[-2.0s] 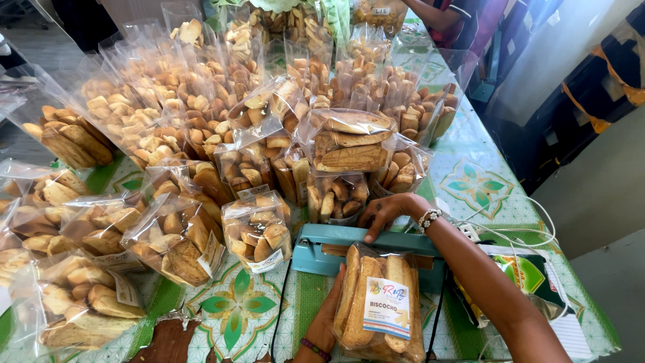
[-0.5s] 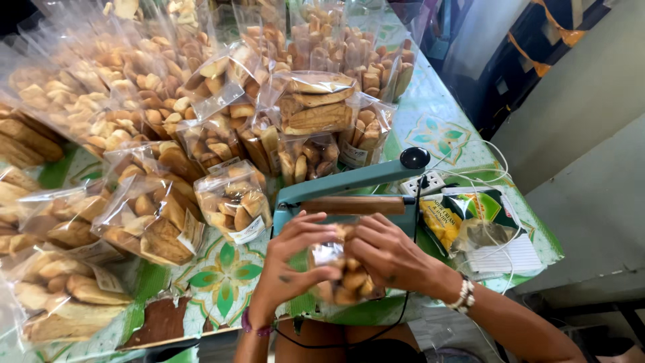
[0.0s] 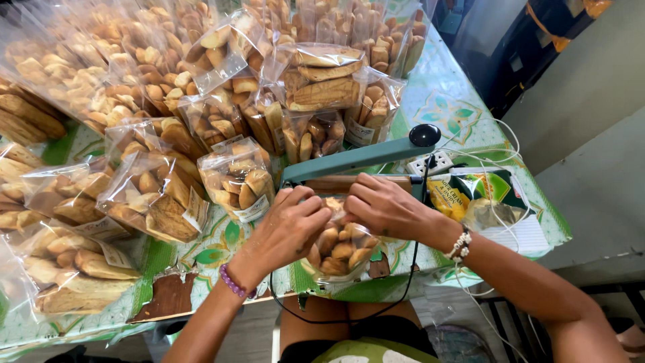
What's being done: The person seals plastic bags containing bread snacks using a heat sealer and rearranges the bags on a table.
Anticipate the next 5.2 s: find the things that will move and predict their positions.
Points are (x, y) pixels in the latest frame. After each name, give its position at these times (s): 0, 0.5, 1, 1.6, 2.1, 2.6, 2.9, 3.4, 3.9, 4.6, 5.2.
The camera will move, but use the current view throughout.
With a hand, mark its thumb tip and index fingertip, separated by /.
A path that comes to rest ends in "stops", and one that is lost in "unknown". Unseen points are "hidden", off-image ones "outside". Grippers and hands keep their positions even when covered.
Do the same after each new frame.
clear bag of biscocho bread: (340, 247) (331, 238) (322, 249) (74, 315) (177, 279) stops
clear bag of biscocho bread: (116, 103) (116, 103) (116, 103) (116, 103) (102, 108) (45, 52) (254, 231) (304, 233) (341, 246) (349, 244) (343, 229)
left hand: (327, 227)/(321, 220) (314, 235)/(298, 225) (293, 258)/(304, 225) (103, 266)/(58, 266) (91, 79)/(75, 75) outside (126, 86)/(141, 105) (251, 146)/(254, 152) (311, 249)/(327, 215) (308, 208)/(319, 208) (327, 194)/(350, 188)
right hand: (346, 222)/(356, 211) (355, 228)/(366, 211) (363, 239)/(342, 218) (207, 263)/(196, 233) (227, 235)/(212, 225) (238, 149)/(230, 137) (313, 177)/(246, 143) (376, 235)/(373, 227) (387, 252)/(356, 228) (391, 216)/(392, 217) (380, 193)/(377, 179)

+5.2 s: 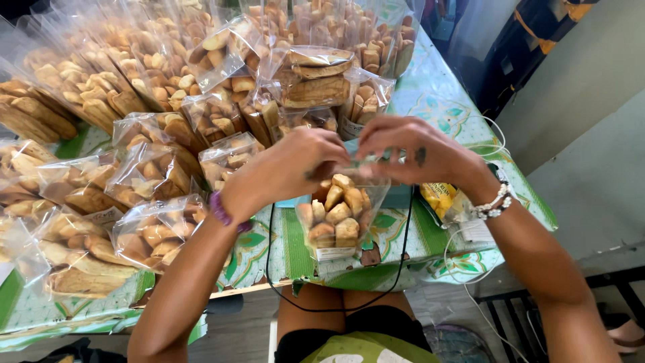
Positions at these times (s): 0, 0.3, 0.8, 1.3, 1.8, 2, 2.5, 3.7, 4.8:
left hand: (321, 175)/(342, 169) (342, 198)/(365, 196) (329, 204)/(365, 193) (296, 182)/(298, 171) (302, 191)/(304, 167) (300, 190)/(303, 169) (299, 170)/(304, 170) (311, 195)/(311, 171) (313, 200)/(317, 182)
right hand: (367, 170)/(366, 158) (370, 170)/(372, 163) (364, 155)/(368, 162) (357, 171)/(343, 165) (359, 180)/(342, 167) (351, 178)/(340, 168) (352, 166)/(349, 166) (350, 191)/(347, 171) (358, 210)/(363, 192)

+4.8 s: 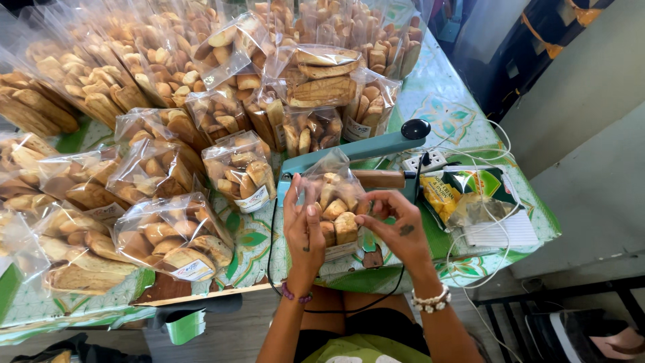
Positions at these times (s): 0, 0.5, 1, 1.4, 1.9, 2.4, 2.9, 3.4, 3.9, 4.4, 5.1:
clear bag of biscocho bread: (333, 210) (330, 205) (332, 207) (331, 204) (331, 205) (330, 209) (333, 213) (331, 213) (321, 215) (343, 219) (329, 209)
left hand: (311, 206)/(315, 187) (311, 208)/(311, 183) (313, 207)/(318, 187) (321, 221)/(312, 203) (319, 220)/(312, 203) (319, 218)/(313, 203) (316, 217)/(316, 201) (325, 224)/(304, 196) (360, 213)/(368, 203) (352, 212)/(363, 185) (315, 226)/(306, 210)
right hand: (356, 216)/(361, 198) (357, 206)/(356, 195) (363, 209)/(354, 193) (365, 217)/(367, 205) (358, 215)/(359, 202) (355, 219)/(351, 208) (358, 215)/(353, 208) (362, 227)/(359, 212) (364, 222)/(368, 206) (367, 221)/(372, 197) (359, 216)/(364, 201)

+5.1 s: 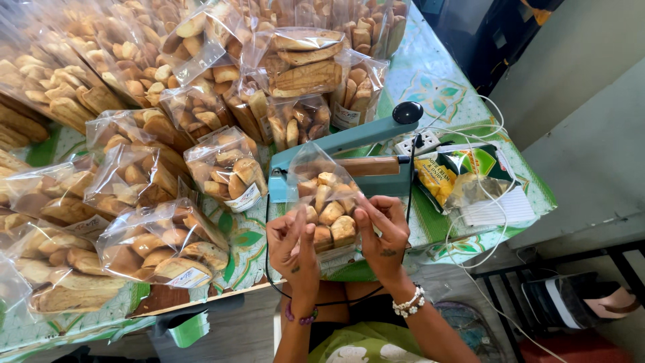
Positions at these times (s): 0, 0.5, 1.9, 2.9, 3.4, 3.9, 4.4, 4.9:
left hand: (312, 225)/(301, 209) (311, 220)/(304, 204) (310, 210)/(309, 199) (298, 187)/(298, 182) (306, 203)/(304, 186) (310, 204)/(318, 190) (311, 196)/(317, 186) (310, 185)/(309, 181)
right hand: (357, 211)/(362, 195) (352, 210)/(351, 195) (353, 188)/(345, 184) (354, 175)/(352, 165) (348, 200)/(350, 181) (352, 202)/(342, 193) (345, 192)/(339, 187) (344, 183)/(346, 173)

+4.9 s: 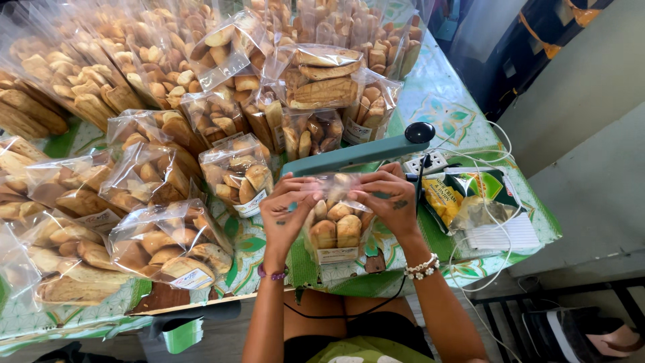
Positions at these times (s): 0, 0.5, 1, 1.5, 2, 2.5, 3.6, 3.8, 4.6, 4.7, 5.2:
left hand: (318, 195)/(318, 191) (297, 189)/(292, 168) (306, 184)/(307, 174) (308, 211)/(317, 189) (313, 201)/(323, 193) (321, 195)/(326, 190) (327, 209)/(328, 200) (323, 206)/(327, 201) (316, 209)/(313, 199) (317, 210)/(314, 200) (318, 206)/(294, 192)
right hand: (351, 196)/(354, 186) (370, 182)/(369, 162) (367, 172)/(371, 171) (361, 204)/(349, 184) (359, 195)/(346, 189) (351, 192)/(344, 192) (354, 206)/(346, 199) (356, 201)/(351, 199) (350, 198)/(349, 189) (350, 198)/(349, 189) (352, 194)/(364, 178)

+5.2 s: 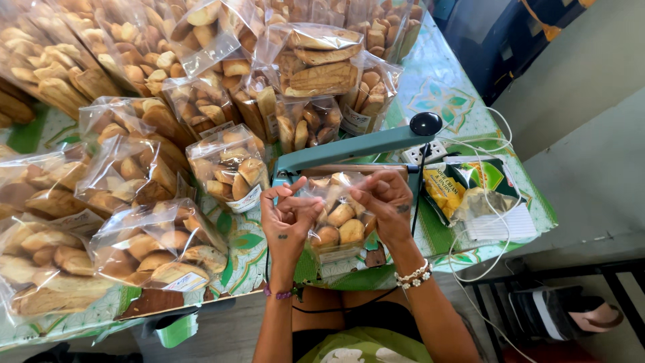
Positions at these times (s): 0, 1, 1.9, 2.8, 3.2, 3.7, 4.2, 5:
clear bag of biscocho bread: (338, 217) (337, 212) (339, 216) (340, 227) (340, 227) (341, 237) (398, 244) (366, 216)
left hand: (318, 207)/(293, 192) (336, 200)/(333, 195) (340, 202)/(337, 193) (337, 207)/(311, 152) (329, 205)/(311, 158) (306, 224)/(305, 171) (361, 219)/(383, 218) (322, 202)/(349, 204)
right hand: (355, 194)/(367, 175) (358, 206)/(358, 194) (363, 200)/(362, 164) (353, 204)/(329, 170) (346, 202)/(341, 196) (355, 233)/(360, 225) (402, 189)/(399, 189) (371, 161)/(369, 158)

